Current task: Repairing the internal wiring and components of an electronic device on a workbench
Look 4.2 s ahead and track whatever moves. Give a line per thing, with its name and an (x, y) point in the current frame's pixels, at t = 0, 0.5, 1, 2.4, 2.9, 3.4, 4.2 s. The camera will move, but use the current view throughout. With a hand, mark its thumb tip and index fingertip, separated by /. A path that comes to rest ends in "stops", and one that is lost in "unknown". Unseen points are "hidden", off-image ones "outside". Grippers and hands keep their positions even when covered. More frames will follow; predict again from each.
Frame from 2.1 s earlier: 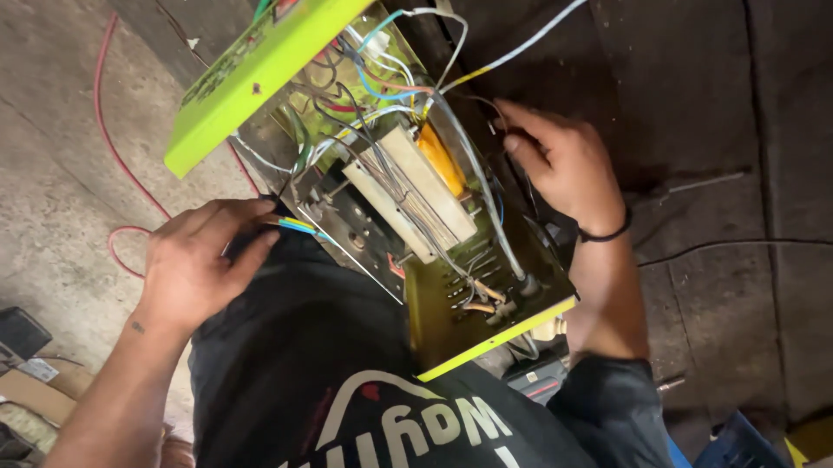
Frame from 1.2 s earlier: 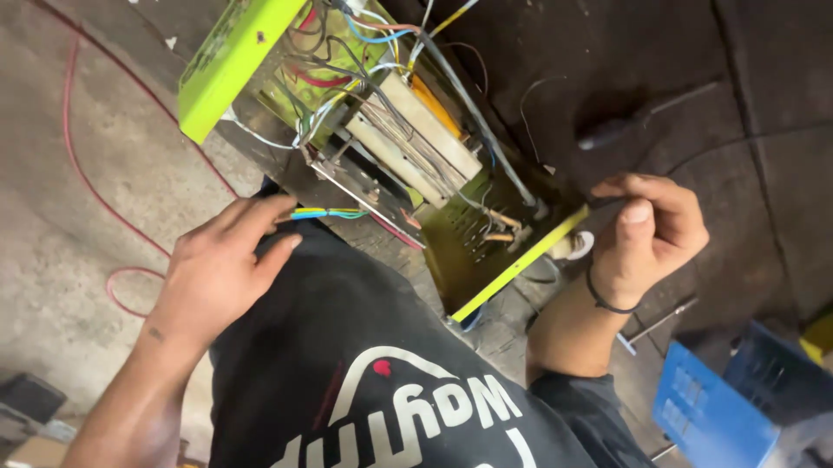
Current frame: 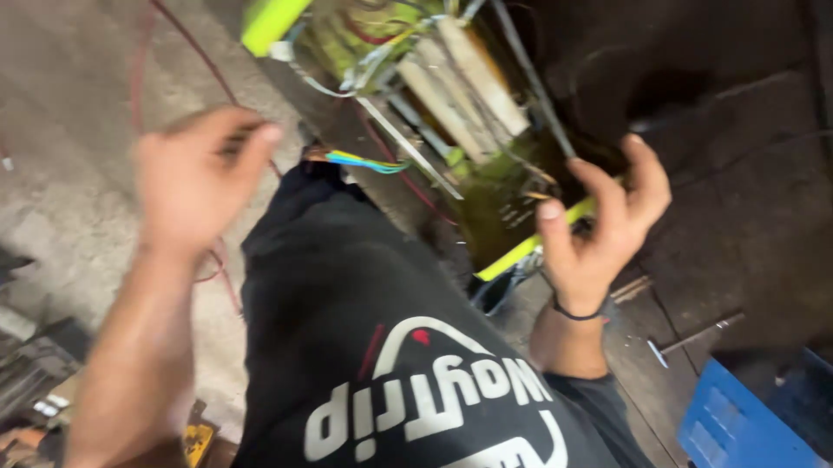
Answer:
thin dark copper wire lead: hidden (330, 120) (332, 126) (321, 152) stops
left hand: (279, 137)/(272, 138) (343, 163)/(314, 176) (339, 184)/(308, 197) outside outside outside outside
right hand: (550, 208)/(574, 167) (563, 215)/(572, 183) (562, 215)/(570, 182) unknown

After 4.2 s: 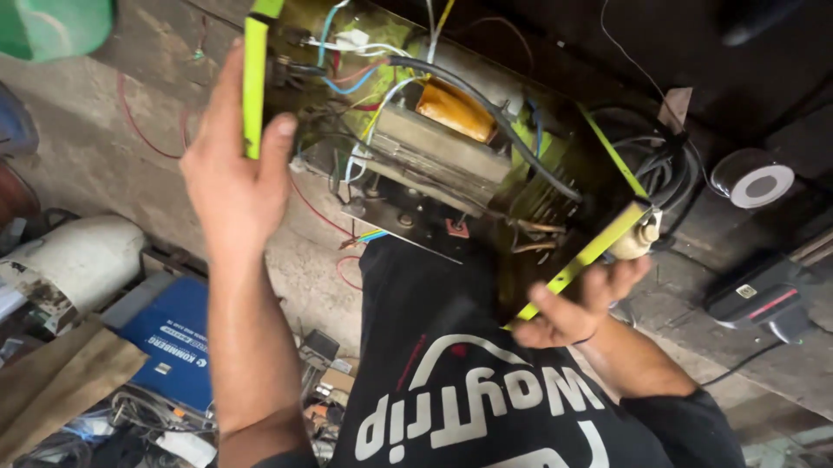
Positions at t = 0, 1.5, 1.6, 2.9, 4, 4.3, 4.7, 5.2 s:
lime green open battery charger: (429, 156) (441, 151) (444, 151) (447, 138) stops
left hand: (285, 113)/(233, 52) (280, 103)/(238, 35) (285, 108)/(241, 39) (317, 255)/(313, 226) (330, 241)/(326, 209) (357, 213)/(380, 193) (374, 197)/(384, 183) (369, 214)/(379, 201)
right hand: (516, 330)/(533, 285) (627, 325)/(584, 274) (519, 331)/(512, 299) (417, 324)/(440, 310) (350, 288)/(359, 279) (354, 286)/(365, 275) (362, 291)/(373, 279) (367, 286)/(378, 274)

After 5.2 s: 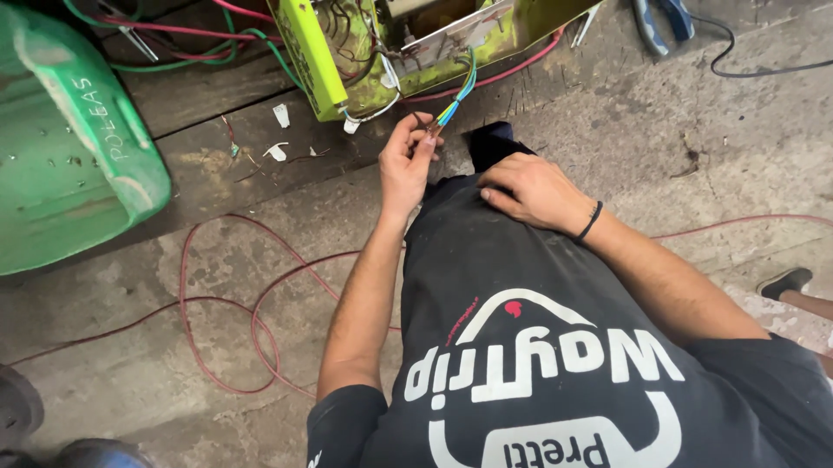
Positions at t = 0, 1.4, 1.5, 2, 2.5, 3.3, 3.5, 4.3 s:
left hand: (431, 136)/(428, 114) (407, 93)/(363, 70) (403, 88)/(365, 70) (404, 82)/(366, 70) (405, 84)/(376, 71) (401, 99)/(372, 72) (404, 99)/(372, 72) (408, 98)/(377, 75)
right hand: (482, 194)/(482, 185) (536, 24)/(530, 29) (533, 24)/(528, 30) (551, 5)/(540, 16) (557, 0)/(542, 17) outside outside outside

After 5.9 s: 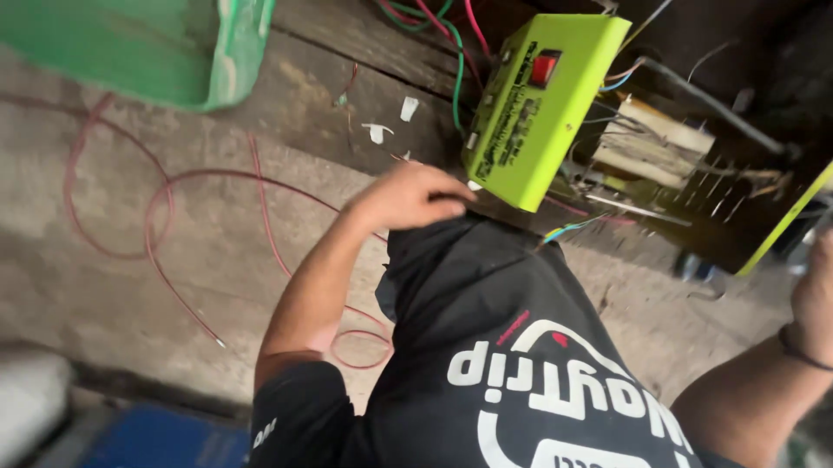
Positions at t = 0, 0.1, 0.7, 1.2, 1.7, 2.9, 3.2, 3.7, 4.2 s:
left hand: (461, 208)/(473, 197) (430, 152)/(435, 147) (458, 61)/(474, 32) (439, 91)/(443, 89) (496, 239)/(497, 230) (502, 181)/(514, 180) (505, 188)/(516, 188) (495, 178)/(490, 183) (488, 209)/(484, 205)

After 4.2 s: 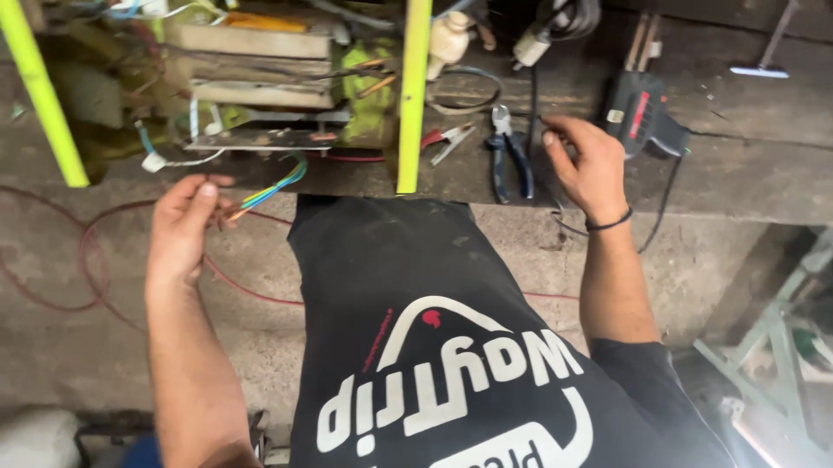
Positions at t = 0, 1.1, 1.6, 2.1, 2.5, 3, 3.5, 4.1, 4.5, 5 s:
thin dark copper wire lead: hidden (249, 186) hidden hidden hidden hidden hidden hidden hidden (219, 176)
left hand: (215, 186)/(225, 182) (55, 147)/(64, 134) (211, 219)/(230, 211) (232, 177)/(252, 171) (180, 169)/(202, 179) (200, 185)/(209, 190) (210, 185)/(219, 176) (215, 186)/(230, 174) (201, 190)/(218, 187) (203, 191)/(223, 186)
right hand: (549, 135)/(545, 124) (299, 243)/(315, 235) (367, 265)/(384, 256) (484, 197)/(496, 183) (551, 132)/(558, 114) (583, 78)/(593, 80) (476, 65)/(483, 60) (487, 61)/(498, 64) (539, 162)/(554, 176) (226, 189)/(224, 177)

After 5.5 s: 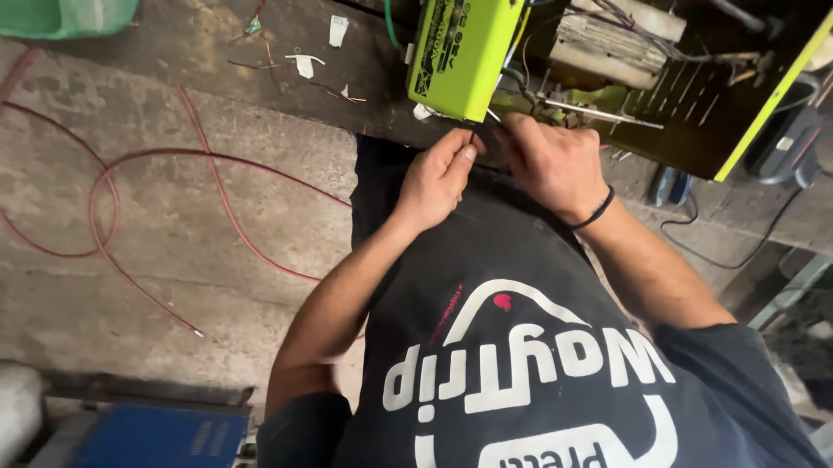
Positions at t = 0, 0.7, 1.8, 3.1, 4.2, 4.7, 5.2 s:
thin metal scraping blade: (496, 117) hidden hidden hidden (500, 117) (498, 109) (517, 96)
left hand: (469, 148)/(484, 148) (460, 145)/(472, 151) (458, 145)/(471, 146) (461, 147)/(472, 143) (462, 147)/(458, 153) (460, 160)/(470, 129) (458, 160)/(468, 129)
right hand: (507, 136)/(510, 127) (498, 117)/(504, 116) (490, 129)/(496, 134) (506, 129)/(511, 139) (496, 147)/(501, 123) (501, 130)/(544, 165) (516, 125)/(549, 161)

